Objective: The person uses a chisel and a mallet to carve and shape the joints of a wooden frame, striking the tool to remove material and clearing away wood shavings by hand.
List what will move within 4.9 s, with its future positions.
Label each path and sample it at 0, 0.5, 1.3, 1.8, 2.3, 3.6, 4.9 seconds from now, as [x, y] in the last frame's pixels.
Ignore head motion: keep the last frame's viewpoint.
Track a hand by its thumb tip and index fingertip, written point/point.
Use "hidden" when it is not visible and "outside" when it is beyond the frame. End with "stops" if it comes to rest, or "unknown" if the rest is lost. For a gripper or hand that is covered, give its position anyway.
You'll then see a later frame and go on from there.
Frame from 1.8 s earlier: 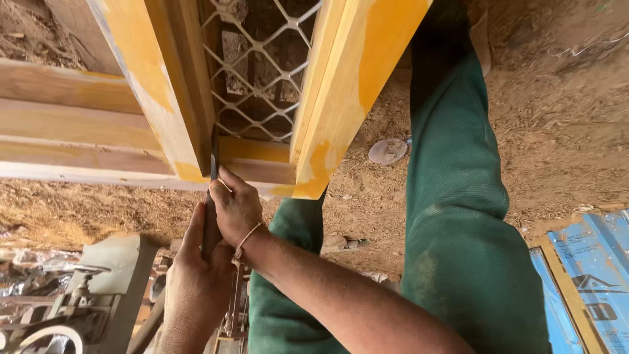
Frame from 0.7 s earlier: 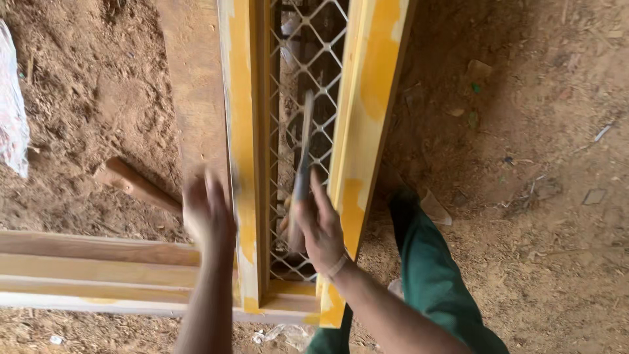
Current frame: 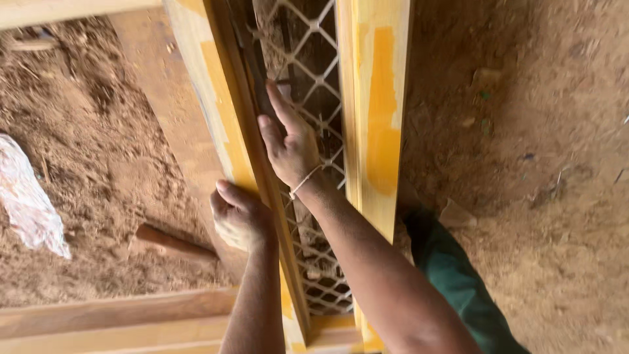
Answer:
wide chisel with wooden handle: [263, 93] [262, 83] [546, 138] outside [603, 144] hidden [201, 188]
left hand: [219, 180]/[227, 184] [214, 162]/[223, 165] [204, 134]/[212, 141] [325, 310]/[310, 293] unknown
right hand: [262, 119]/[271, 82] [266, 112]/[272, 80] [506, 202]/[506, 155] outside [543, 229]/[502, 126] unknown

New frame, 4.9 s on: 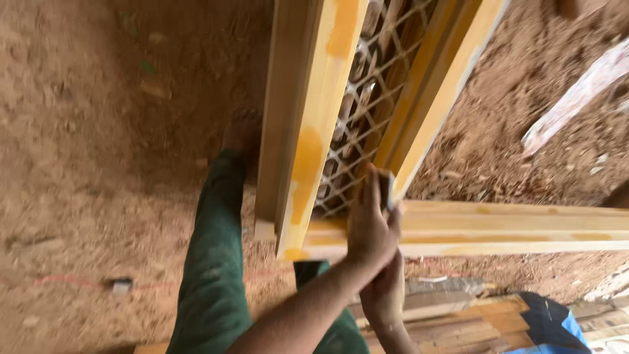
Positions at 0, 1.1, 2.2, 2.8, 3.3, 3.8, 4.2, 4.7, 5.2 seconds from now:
wide chisel with wooden handle: [386, 224] [416, 108] [415, 97] [389, 249] [332, 257] [345, 256] [336, 254] [339, 249] [338, 247]
left hand: [403, 206]/[373, 168] [417, 91]/[415, 70] [415, 78]/[414, 59] [380, 156]/[375, 121] [320, 245]/[329, 225] [333, 238]/[331, 229] [327, 233]/[327, 227] [333, 227]/[332, 220] [329, 230]/[331, 220]
right hand: [368, 264]/[386, 243] [396, 140]/[409, 120] [399, 132]/[407, 119] [389, 279]/[386, 257] [345, 263]/[336, 248] [358, 256]/[342, 243] [349, 257]/[337, 240] [351, 249]/[339, 234] [351, 249]/[337, 236]

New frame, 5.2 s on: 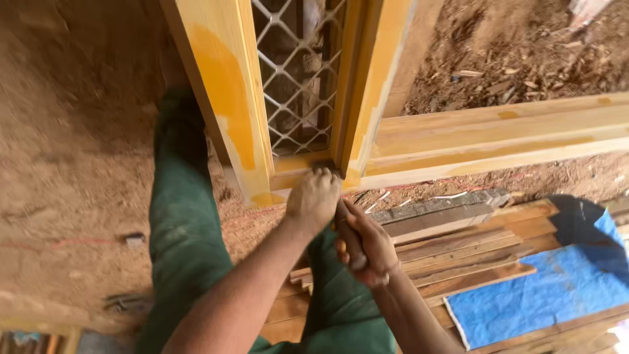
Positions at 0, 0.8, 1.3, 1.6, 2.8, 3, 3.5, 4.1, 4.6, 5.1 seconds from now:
wide chisel with wooden handle: [341, 214] [346, 224] [337, 215] [388, 270] [320, 232] [310, 218] [308, 237] [373, 261] [433, 195] [343, 149]
left hand: [331, 196]/[332, 183] [333, 194]/[331, 190] [328, 189]/[327, 184] [358, 238]/[340, 173] [309, 231]/[322, 206] [303, 223]/[312, 194] [304, 229]/[312, 204] [281, 172]/[294, 134] [428, 233]/[436, 196] [380, 156]/[363, 153]
right hand: [353, 217]/[338, 201] [356, 227]/[344, 210] [344, 218]/[335, 203] [405, 288]/[392, 261] [330, 238]/[320, 218] [317, 217]/[306, 200] [319, 243]/[311, 221] [390, 285]/[364, 272] [386, 212]/[374, 210] [311, 180]/[315, 178]

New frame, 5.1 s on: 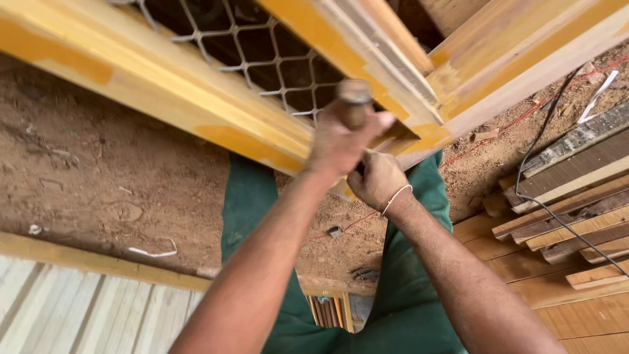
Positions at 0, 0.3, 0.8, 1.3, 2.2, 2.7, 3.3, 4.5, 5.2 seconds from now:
wide chisel with wooden handle: [358, 130] [376, 125] [340, 110] outside [96, 60] outside outside outside [300, 220]
left hand: [386, 121]/[370, 126] [395, 117]/[383, 109] [360, 97]/[350, 77] [231, 9]/outside outside outside outside outside outside
right hand: [353, 172]/[360, 167] [342, 170]/[349, 161] [320, 156]/[323, 141] [72, 20]/[76, 29] [70, 52]/[61, 36] outside outside outside [293, 221]/[279, 183]

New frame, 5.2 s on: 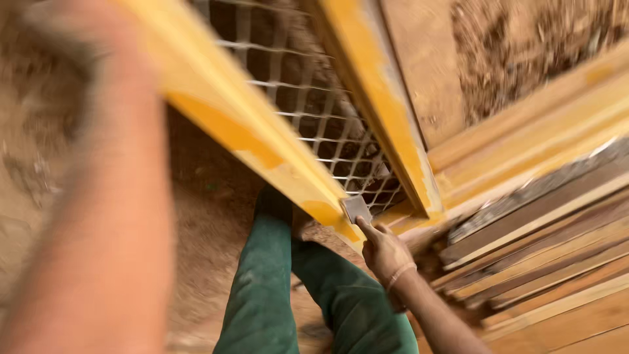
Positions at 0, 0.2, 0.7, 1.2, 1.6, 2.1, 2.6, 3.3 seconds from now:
wide chisel with wooden handle: [375, 241] [364, 270] [382, 314] [374, 296] [370, 197] [398, 181] [395, 162] [391, 168]
left hand: [116, 19]/[98, 24] [232, 72]/[208, 61] [410, 212]/[410, 193] [404, 255]/[392, 226] [359, 211]/[369, 199] [387, 184]/[405, 181] [386, 162]/[404, 166] [379, 168]/[400, 174]
right hand: [369, 242]/[356, 213] [363, 263]/[362, 241] [384, 308]/[384, 292] [383, 290]/[378, 275] [409, 225]/[403, 217] [394, 189]/[385, 187] [394, 186]/[384, 185] [395, 187]/[384, 190]

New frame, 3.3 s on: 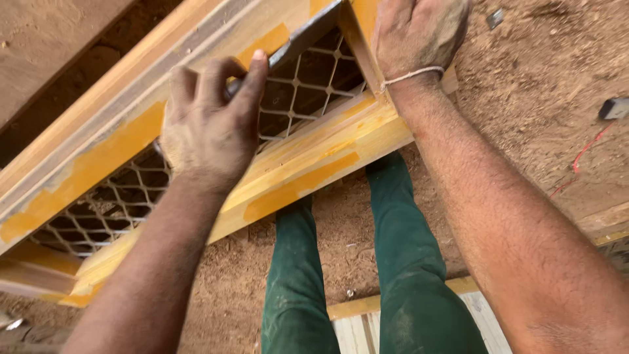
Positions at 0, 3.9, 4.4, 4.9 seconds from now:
wide chisel with wooden handle: [241, 84] [269, 77] [320, 166] [370, 251]
left hand: [240, 99]/[266, 59] [272, 86]/[270, 64] unknown

